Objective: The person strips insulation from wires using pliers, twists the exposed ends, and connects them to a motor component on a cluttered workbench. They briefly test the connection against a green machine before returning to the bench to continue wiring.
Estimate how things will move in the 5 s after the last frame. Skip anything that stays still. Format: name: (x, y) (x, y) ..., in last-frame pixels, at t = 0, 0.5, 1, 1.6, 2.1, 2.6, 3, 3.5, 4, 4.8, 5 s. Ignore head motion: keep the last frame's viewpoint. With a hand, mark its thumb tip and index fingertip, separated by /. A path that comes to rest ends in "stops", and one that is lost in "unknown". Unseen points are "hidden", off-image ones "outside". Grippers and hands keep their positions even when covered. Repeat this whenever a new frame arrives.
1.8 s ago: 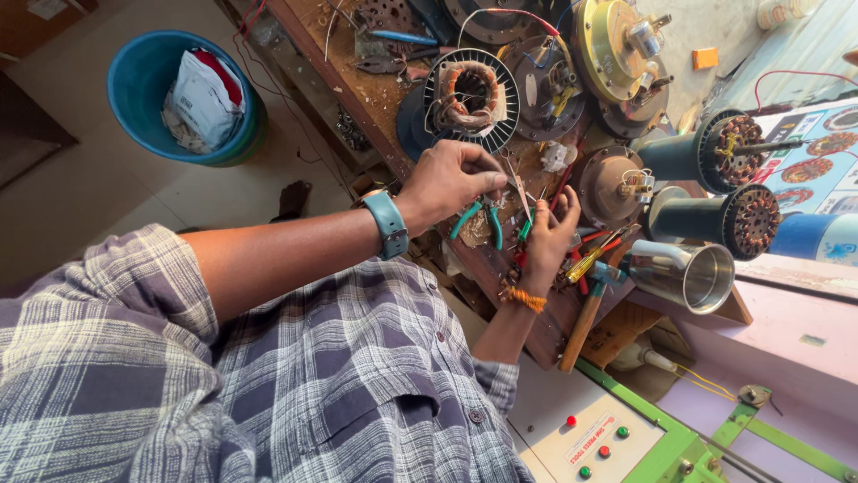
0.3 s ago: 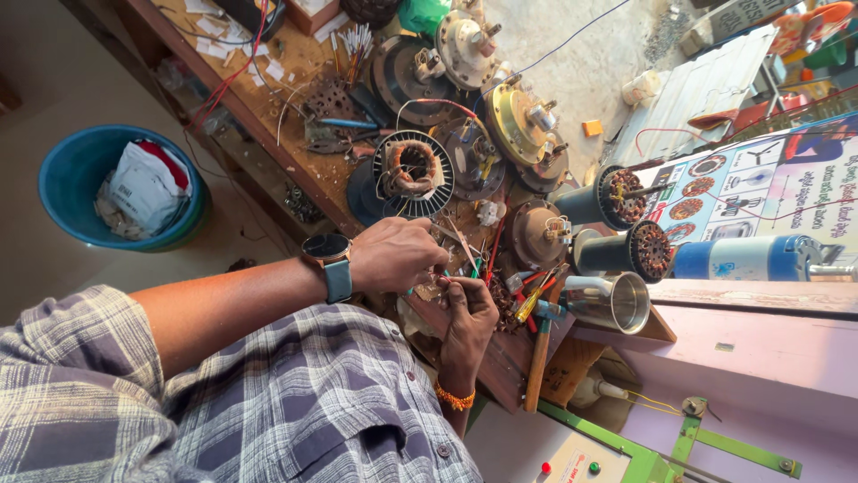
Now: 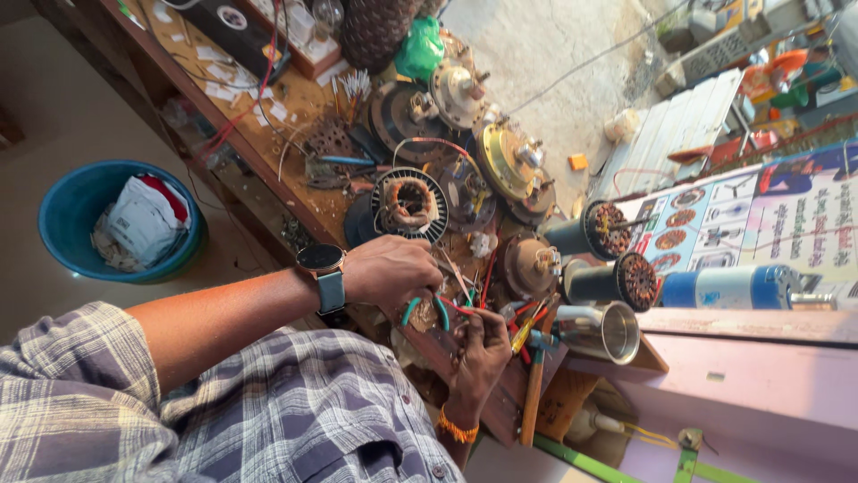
teal-handled cutting pliers: (426, 307) (426, 307) (426, 307) (426, 307) (426, 307) (426, 307) (426, 307) (426, 307) (426, 307) (442, 295) (442, 299)
short red wire: (460, 309) (470, 320) (464, 322) (457, 323) (458, 291) (466, 281) (489, 255) (488, 252) (452, 197) (466, 264) (468, 270)
left hand: (421, 306)/(418, 291) (426, 307)/(436, 307) (420, 327)/(435, 334) (438, 323)/(450, 320) (466, 287)/(473, 300) (463, 274)/(476, 280) (487, 247)/(497, 254) (478, 247)/(496, 243) (453, 134)/(466, 145) (448, 258)/(455, 261) (450, 266)/(460, 275)
right hand: (474, 313)/(471, 312) (491, 323)/(485, 326) (503, 345)/(500, 329) (455, 326)/(450, 314) (449, 302)/(442, 290) (459, 292)/(443, 292) (481, 264)/(468, 263) (491, 263)/(473, 259) (445, 304)/(428, 310) (397, 307)/(439, 281) (403, 292)/(436, 269)

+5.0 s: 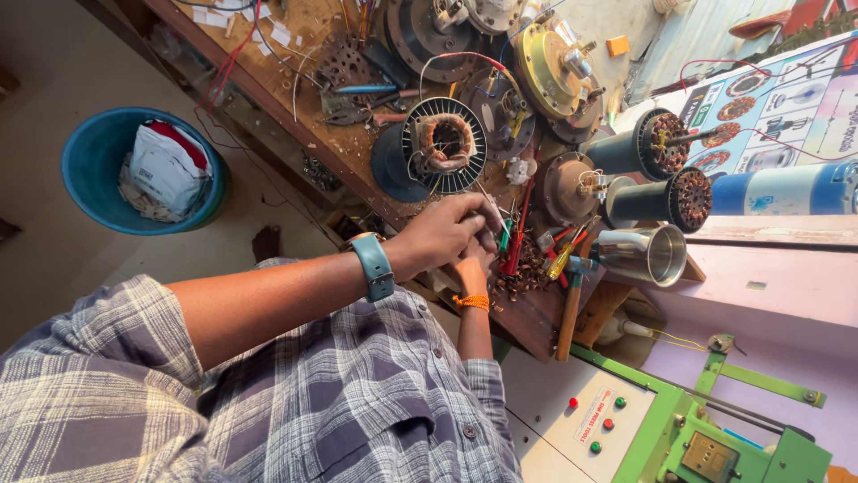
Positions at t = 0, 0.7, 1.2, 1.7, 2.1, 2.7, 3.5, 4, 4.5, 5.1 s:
teal-handled cutting pliers: (478, 246) (484, 277) (491, 276) (498, 267) (497, 266) (480, 237) (472, 238) (472, 238) hidden hidden
short red wire: (509, 221) (518, 243) (504, 242) (503, 240) hidden hidden (486, 288) outside outside outside
steel shaft rod: hidden hidden hidden hidden hidden hidden (462, 318) outside outside outside
left hand: (488, 219)/(499, 227) (509, 241)/(514, 233) (488, 248)/(477, 235) (490, 241)/(474, 242) (484, 241)/(480, 239) (462, 225)/(452, 230) (478, 293)/(479, 297) outside outside outside
right hand: (433, 237)/(466, 209) (469, 287)/(470, 265) (457, 313)/(475, 261) (462, 271)/(472, 244) (486, 256)/(469, 257) (469, 231)/(487, 227) (440, 321)/(449, 302) outside outside outside

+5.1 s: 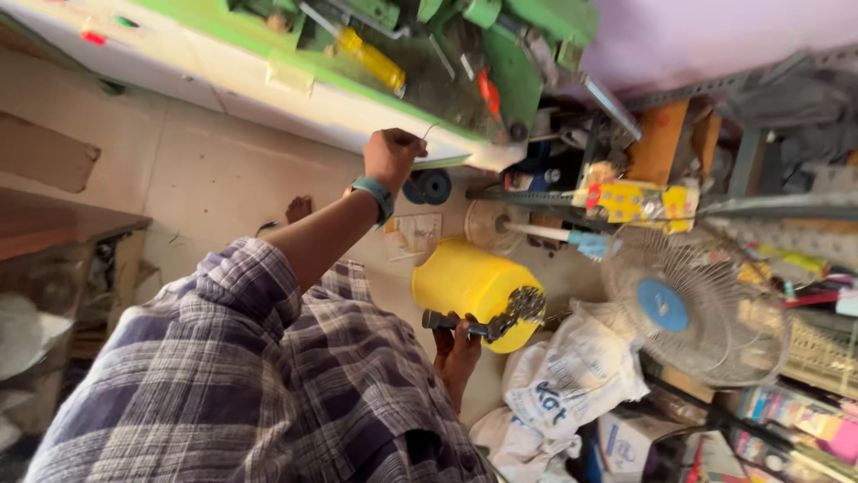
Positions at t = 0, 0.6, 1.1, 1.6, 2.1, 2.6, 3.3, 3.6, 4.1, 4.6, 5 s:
short red wire: (428, 133) (439, 95) (439, 62) (439, 68) (448, 61) (450, 61) (444, 70) (438, 62) (316, 75) outside outside
steel shaft rod: (459, 323) (514, 143) outside (439, 7) outside (451, 7) (448, 28) (449, 16) (369, 145) outside outside
left hand: (423, 138)/(422, 141) (431, 105)/(426, 106) (434, 67)/(432, 71) (432, 78)/(431, 81) (435, 73)/(434, 78) (437, 72)/(437, 77) (438, 77)/(437, 91) (426, 77)/(433, 89) (330, 104)/(333, 96) outside outside
right hand: (467, 315)/(468, 305) (509, 148)/(531, 132) (456, 14)/outside (461, 24)/(477, 14) (502, 1)/outside (476, 21)/(484, 12) (471, 39)/(488, 24) (474, 32)/(490, 13) (405, 142)/(405, 126) (198, 305)/(195, 296) outside

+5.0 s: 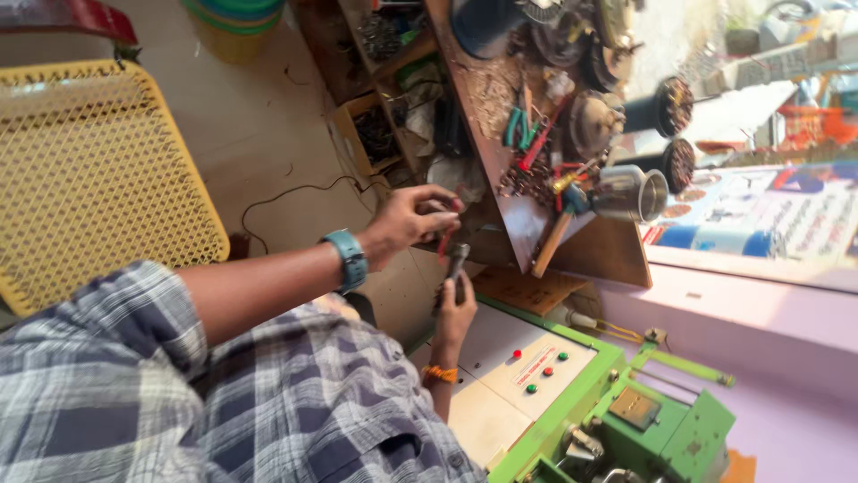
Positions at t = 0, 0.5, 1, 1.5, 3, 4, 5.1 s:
short red wire: (449, 228) (496, 139) (514, 116) (528, 128) (584, 159) (580, 157) (595, 150)
steel shaft rod: (452, 272) (524, 97) (608, 22) stops
left hand: (454, 218)/(459, 209) (498, 111)/(498, 109) (512, 113)/(507, 110) (525, 117)/(532, 109) (577, 155)/(581, 145) (581, 146)/(589, 146) (586, 146)/(593, 137)
right hand: (447, 278)/(455, 266) (514, 127)/(526, 117) (530, 110)/(519, 104) (524, 132)/(543, 125) (587, 167)/(571, 156) (586, 158)/(582, 165) (593, 149)/(600, 150)

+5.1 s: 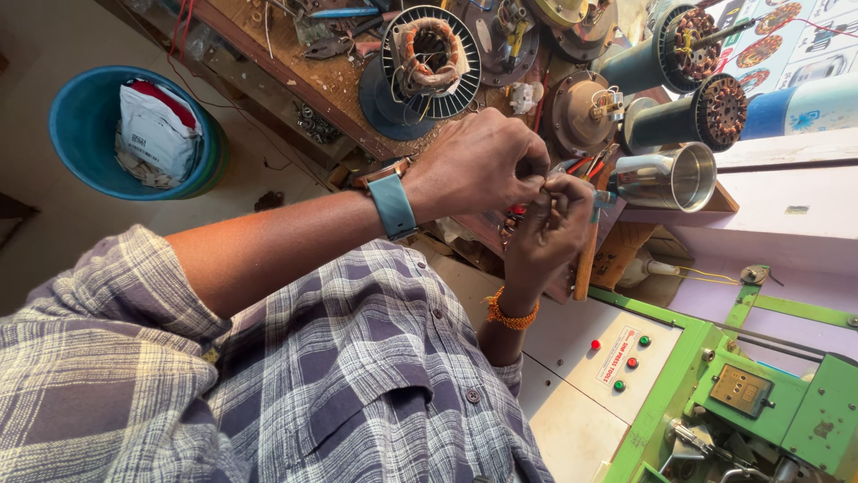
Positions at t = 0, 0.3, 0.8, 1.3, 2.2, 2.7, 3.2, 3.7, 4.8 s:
short red wire: (544, 185) (540, 182) (528, 171) (533, 184) (529, 196) (520, 190) (537, 208) (531, 199) (511, 175)
left hand: (532, 187)/(537, 170) (534, 179)/(532, 170) (530, 163)/(535, 162) (526, 180)/(535, 174) (521, 190)/(531, 190) (509, 194)/(503, 191) (507, 134)/(493, 133) (518, 209)/(535, 193) (515, 162)/(512, 155)
right hand: (543, 184)/(550, 182) (545, 180)/(540, 176) (546, 186)/(545, 164) (541, 187)/(543, 181) (532, 192)/(539, 191) (516, 187)/(529, 181) (552, 209)/(559, 214) (529, 198)/(531, 205) (549, 180)/(539, 166)

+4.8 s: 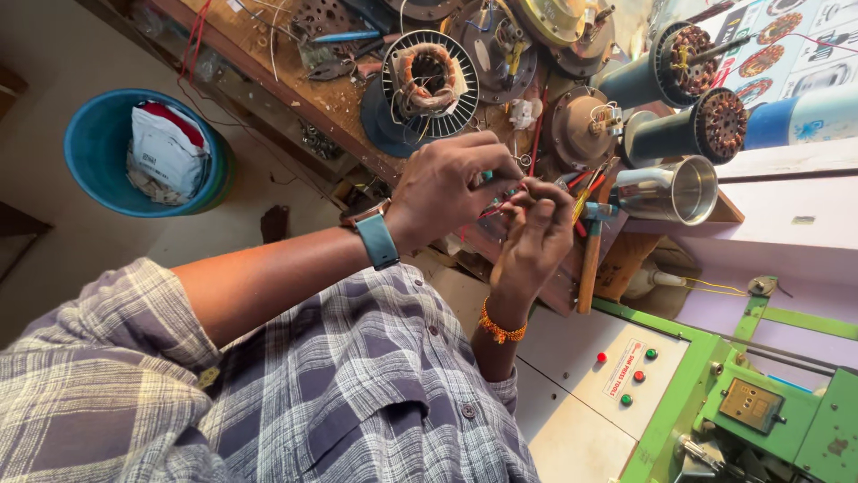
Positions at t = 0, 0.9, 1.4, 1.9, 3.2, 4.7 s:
short red wire: (509, 196) (496, 204) (505, 194) hidden hidden (555, 193)
left hand: (513, 184)/(510, 177) (488, 195)/(495, 179) (492, 194)/(497, 187) (600, 420)/(633, 414) (647, 465)/(683, 447) (544, 192)/(551, 186)
right hand: (547, 201)/(538, 187) (505, 197)/(503, 195) (522, 201)/(510, 194) (588, 249)/(582, 236) (622, 291)/(621, 266) (546, 202)/(549, 195)

